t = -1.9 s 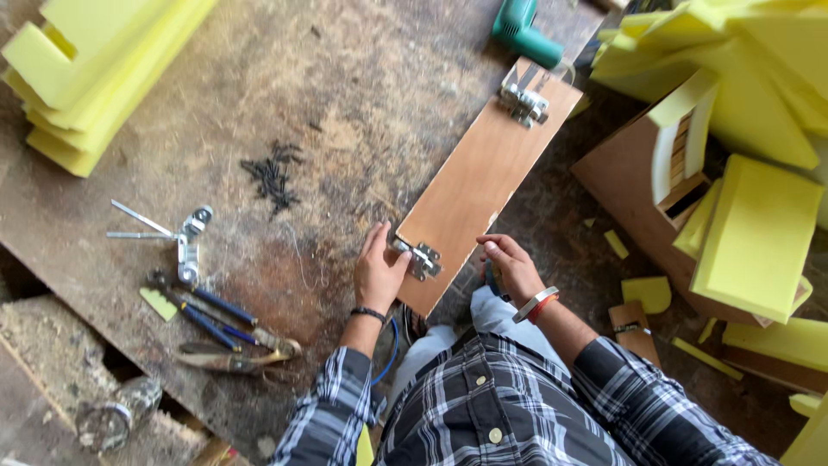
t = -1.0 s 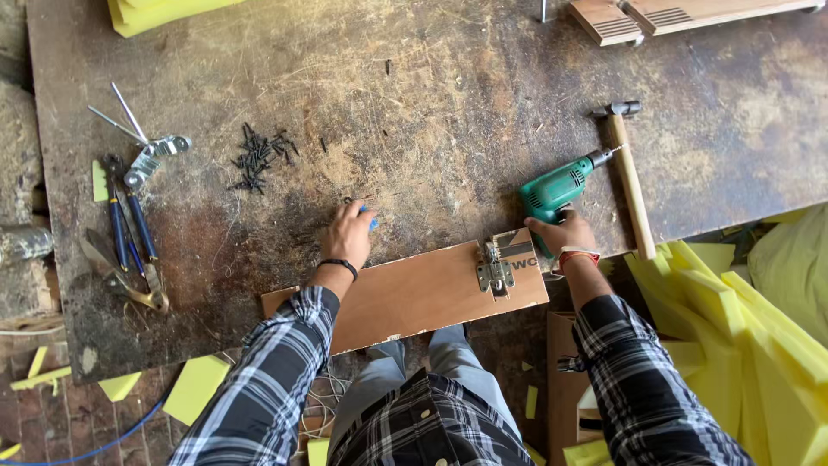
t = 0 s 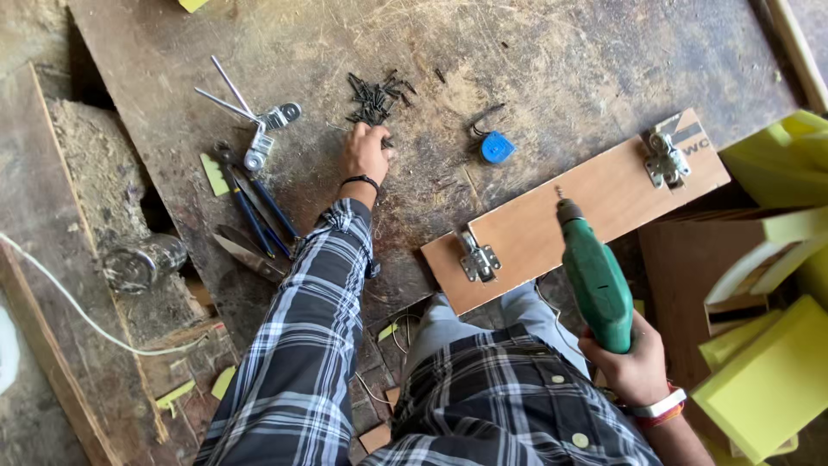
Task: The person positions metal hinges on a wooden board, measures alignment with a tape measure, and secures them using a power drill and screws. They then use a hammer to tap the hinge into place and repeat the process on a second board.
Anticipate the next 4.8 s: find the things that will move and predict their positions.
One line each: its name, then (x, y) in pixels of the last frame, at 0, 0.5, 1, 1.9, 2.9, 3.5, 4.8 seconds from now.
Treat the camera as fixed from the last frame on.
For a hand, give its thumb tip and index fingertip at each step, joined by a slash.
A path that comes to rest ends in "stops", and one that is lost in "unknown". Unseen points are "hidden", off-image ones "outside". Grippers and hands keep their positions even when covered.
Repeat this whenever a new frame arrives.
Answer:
green power drill: (596, 278) (523, 303) (503, 290) (529, 318) (558, 347) (564, 345) (561, 338)
small bunch of black screws: (382, 137) (389, 151) (385, 159) stops
black screw: hidden hidden hidden (457, 222) (489, 250) (502, 270) (500, 268)
left hand: (389, 152)/(385, 138) (392, 177)/(393, 172) (395, 208)/(389, 185) (445, 211)/(447, 208) (477, 239)/(483, 248) (490, 251)/(490, 221) (492, 253)/(488, 230)
right hand: (581, 342)/(590, 326) (528, 367)/(537, 327) (517, 345)/(518, 310) (538, 386)/(538, 363) (559, 406)/(568, 375) (570, 397)/(586, 375) (574, 388)/(588, 375)

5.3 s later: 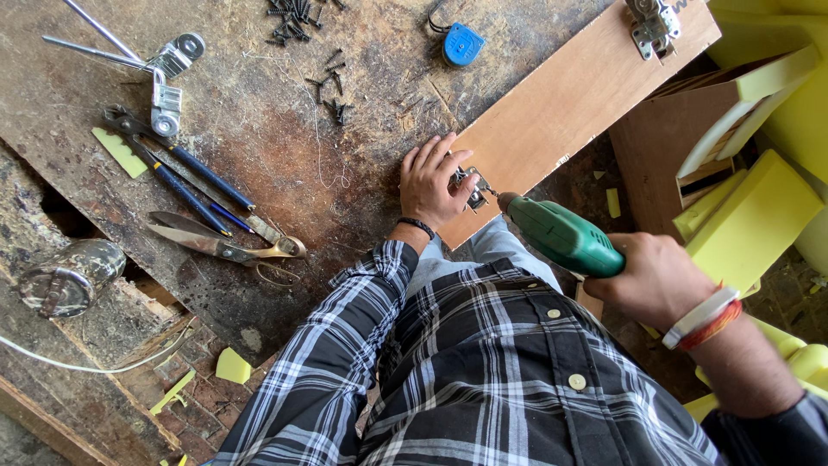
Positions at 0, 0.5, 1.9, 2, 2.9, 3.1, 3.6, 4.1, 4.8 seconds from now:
green power drill: (563, 237) (558, 218) (543, 237) (545, 235) (541, 209) (533, 218) (526, 241) (525, 264) (529, 283)
black screw: hidden hidden hidden hidden hidden hidden hidden (437, 185) (463, 204)
left hand: (477, 175)/(466, 152) (477, 177)/(469, 155) (477, 184)/(471, 164) (475, 181)/(469, 162) (340, 116)/(325, 110) (340, 110)/(336, 115) (331, 118)/(329, 102) (425, 179)/(431, 179) (457, 202)/(472, 210)
right hand: (586, 283)/(598, 265) (597, 260)/(617, 246) (587, 281)/(573, 236) (587, 276)/(582, 249) (556, 261)/(568, 240) (551, 270)/(557, 248) (544, 294)/(549, 272) (544, 321)/(544, 300) (545, 337)/(553, 313)

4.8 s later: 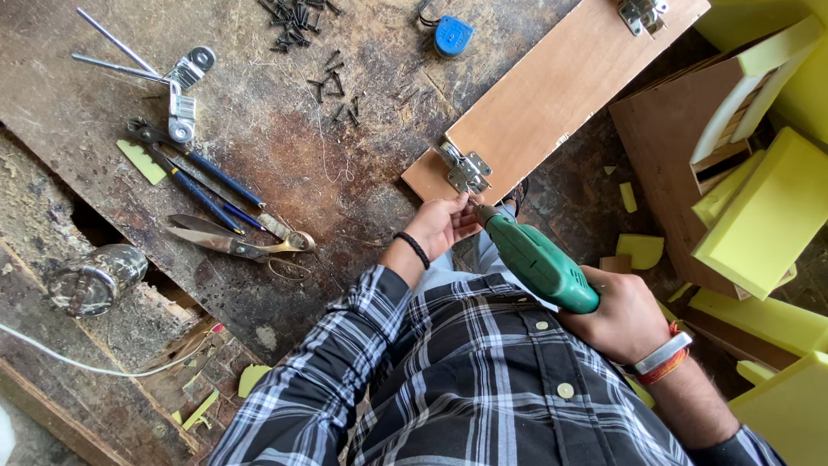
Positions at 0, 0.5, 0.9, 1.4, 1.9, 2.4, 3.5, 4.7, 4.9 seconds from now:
green power drill: (538, 261) (537, 257) (540, 253) (539, 249) (541, 248) (541, 248) (516, 248) (508, 256) (509, 255)
left hand: (462, 195)/(478, 202) (467, 206)/(481, 203) (467, 206)/(482, 203) (470, 205)/(483, 204) (473, 205)/(486, 204) (472, 205)/(485, 205) (463, 149)/(465, 111) (465, 161)/(469, 120) (465, 162)/(468, 122)
right hand: (558, 314)/(565, 291) (556, 307)/(565, 285) (556, 302)/(567, 283) (555, 295)/(567, 281) (557, 296)/(572, 278) (556, 297)/(572, 276) (543, 291)/(561, 278) (558, 300)/(570, 272) (561, 294)/(571, 267)

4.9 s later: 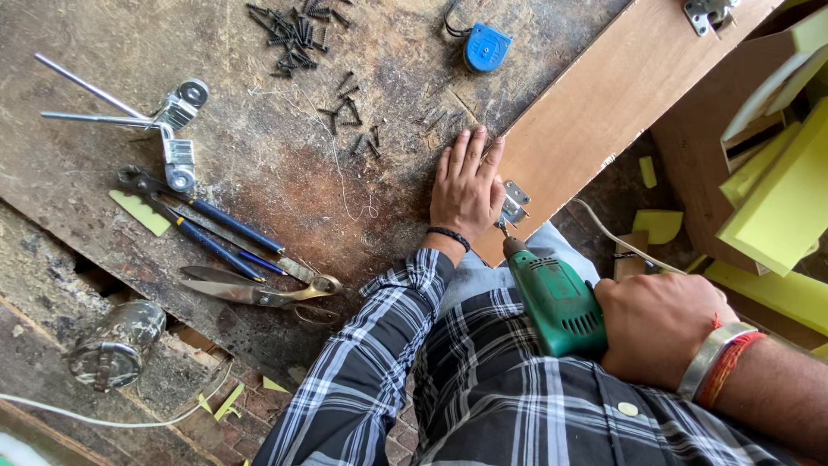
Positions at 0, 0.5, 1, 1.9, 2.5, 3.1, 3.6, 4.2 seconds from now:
green power drill: (556, 302) (553, 298) (583, 268) (611, 229) (600, 234) (606, 251) (596, 257) (596, 248)
black screw: hidden hidden hidden (362, 150) (426, 163) (494, 177) hidden hidden
left hand: (494, 179)/(497, 135) (495, 180)/(499, 135) (488, 170)/(483, 130) (358, 153)/(356, 149) (399, 143)/(399, 144) (478, 169)/(491, 171) (509, 185)/(516, 188) (504, 186)/(522, 191)
right hand: (620, 354)/(626, 316) (610, 348)/(615, 318) (618, 320)/(618, 284) (636, 290)/(637, 266) (627, 295)/(624, 269) (639, 312)/(631, 283) (620, 310)/(623, 274) (626, 303)/(627, 267)

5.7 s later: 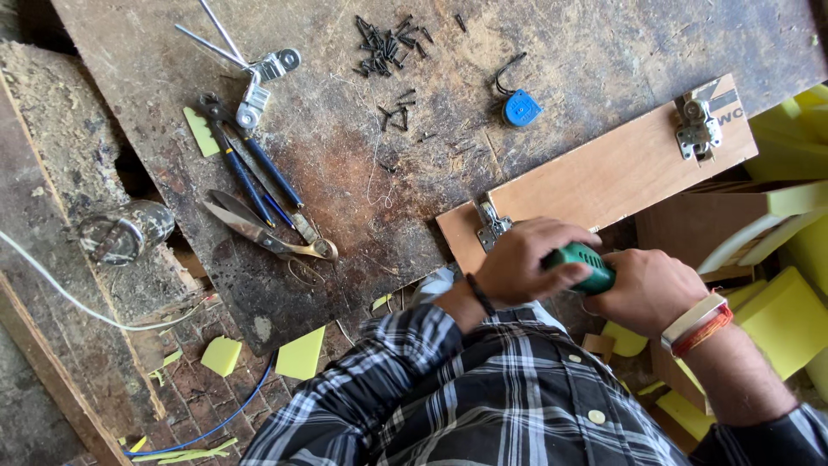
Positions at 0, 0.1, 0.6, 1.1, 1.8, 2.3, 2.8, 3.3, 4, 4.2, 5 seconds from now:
green power drill: (578, 265) (565, 255) (583, 254) (545, 308) (543, 315) (534, 309) (541, 280) (547, 267) (570, 261) (568, 251) (562, 263)
left hand: (581, 269)/(586, 249) (507, 216)/(520, 206) (384, 164)/(381, 151) (458, 220)/(467, 226) (475, 231)/(487, 239) (478, 235)/(491, 239) (449, 230)/(455, 244) (481, 257)/(486, 261) (494, 265)/(491, 270) (497, 266)/(493, 272) (504, 260)/(492, 266)
right hand: (592, 302)/(601, 281) (590, 302)/(597, 273) (599, 312)/(614, 296) (568, 369)/(565, 337) (557, 369)/(565, 348) (541, 359)/(555, 340) (569, 330)/(581, 311) (583, 305)/(581, 282) (626, 286)/(624, 267) (626, 271)/(624, 254) (633, 268)/(627, 249)

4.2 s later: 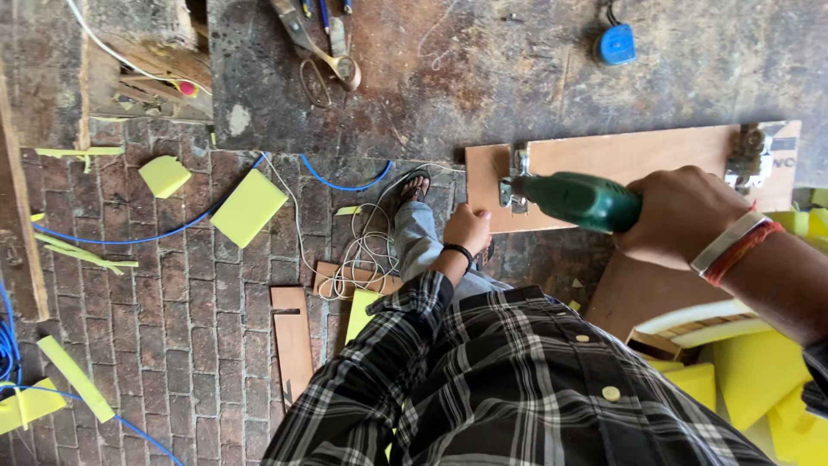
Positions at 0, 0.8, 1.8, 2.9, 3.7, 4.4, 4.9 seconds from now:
wooden board with hinges: (631, 173) (623, 170) (627, 175) (625, 175) (626, 172) (663, 160) (692, 108)
green power drill: (580, 202) (568, 209) (570, 222) (591, 211) (593, 202) (630, 241) (672, 256)
metal hinge: (515, 183) (515, 183) (515, 183) (515, 183) (515, 183) (513, 144) (516, 88)
left hand: (487, 212)/(479, 218) (496, 211)/(481, 214) (489, 193)/(488, 215) (485, 201)/(477, 220) (482, 194)/(475, 216) (473, 146)/(485, 169) (468, 72)/(490, 90)
right hand: (624, 242)/(629, 229) (636, 238)/(639, 221) (612, 261)/(613, 249) (641, 248)/(644, 242) (650, 234)/(642, 222) (617, 293)/(639, 267) (629, 289)/(646, 278)

